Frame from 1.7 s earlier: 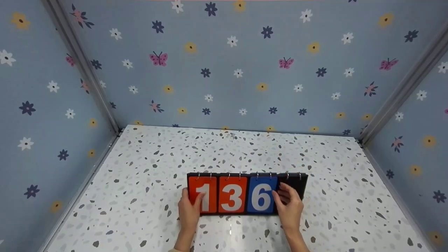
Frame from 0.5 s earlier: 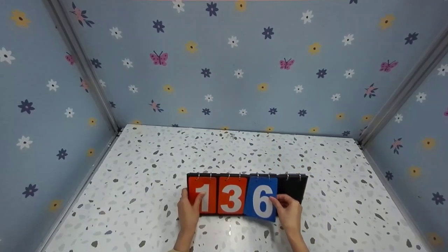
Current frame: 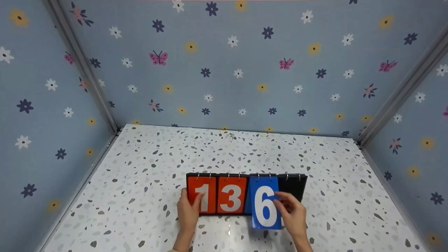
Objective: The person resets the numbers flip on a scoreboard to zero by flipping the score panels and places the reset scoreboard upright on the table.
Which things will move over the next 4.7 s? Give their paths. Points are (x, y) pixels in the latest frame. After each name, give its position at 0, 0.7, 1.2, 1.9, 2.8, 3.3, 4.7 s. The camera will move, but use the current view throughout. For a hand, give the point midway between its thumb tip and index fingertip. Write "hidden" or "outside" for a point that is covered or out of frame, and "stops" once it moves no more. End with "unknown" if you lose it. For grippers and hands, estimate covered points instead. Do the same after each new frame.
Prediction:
blue number 6 flip card: (265, 203) (271, 200) (274, 172) (265, 153) hidden hidden hidden
right hand: (270, 192) (276, 188) (279, 172) (270, 153) (273, 151) (278, 169) (266, 193)

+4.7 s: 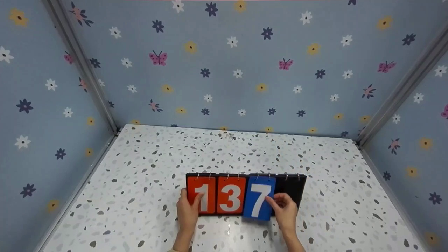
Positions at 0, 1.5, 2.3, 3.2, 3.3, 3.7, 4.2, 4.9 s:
blue number 7 flip card: (260, 198) (267, 196) (270, 162) (264, 152) (264, 153) hidden hidden hidden
right hand: (265, 193) (273, 191) (275, 164) (269, 151) (270, 151) (274, 159) (273, 179) (266, 192)

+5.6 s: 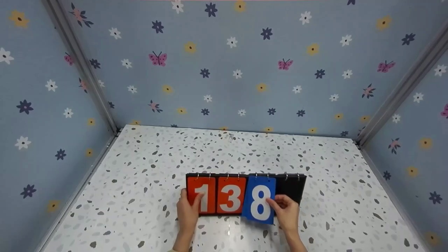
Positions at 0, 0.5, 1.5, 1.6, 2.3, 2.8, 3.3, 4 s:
blue number 8 flip card: (260, 200) (264, 203) (270, 199) (270, 194) (268, 159) (266, 153) (262, 155) hidden
right hand: (265, 195) (270, 191) (273, 187) (274, 183) (270, 161) (269, 154) (267, 152) (273, 163)

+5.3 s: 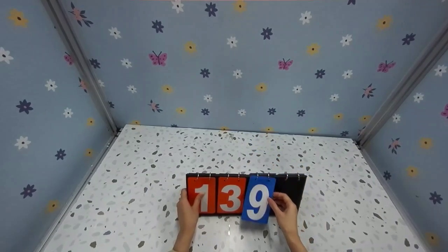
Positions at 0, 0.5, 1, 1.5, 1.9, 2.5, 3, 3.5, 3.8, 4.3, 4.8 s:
blue number 9 flip card: (259, 200) (261, 202) (271, 190) (271, 163) (267, 154) (263, 153) (260, 166) hidden hidden hidden hidden
left hand: (194, 189) (194, 189) (194, 189) (194, 188) (194, 189) (194, 189) (194, 188) (189, 188) (194, 191) (216, 195) (219, 193)
right hand: (265, 193) (267, 193) (276, 185) (276, 164) (271, 155) (268, 152) (271, 154) (287, 169) (297, 180) (292, 187) (289, 189)

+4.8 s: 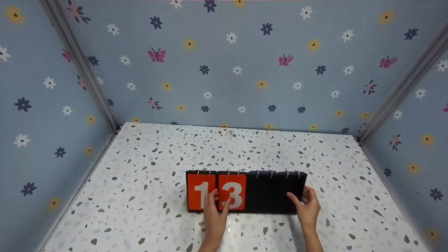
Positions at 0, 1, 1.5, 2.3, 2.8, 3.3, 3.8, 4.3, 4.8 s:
red number 3 flip card: (232, 193) (230, 198) (232, 201) (234, 165) (233, 150) (232, 151) hidden hidden hidden
left hand: (219, 191) (217, 192) (216, 190) (217, 162) (220, 147) (217, 145) (215, 155) (217, 177) (218, 188)

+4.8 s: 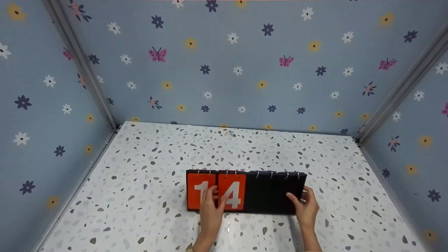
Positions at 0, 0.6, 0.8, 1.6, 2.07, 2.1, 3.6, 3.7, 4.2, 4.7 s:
red number 4 flip card: (232, 193) (232, 195) (231, 197) (232, 198) (234, 175) (234, 173) hidden hidden hidden hidden
left hand: (218, 187) (218, 193) (217, 193) (215, 190) (218, 168) (218, 167) (216, 153) (215, 156) (217, 176) (219, 188)

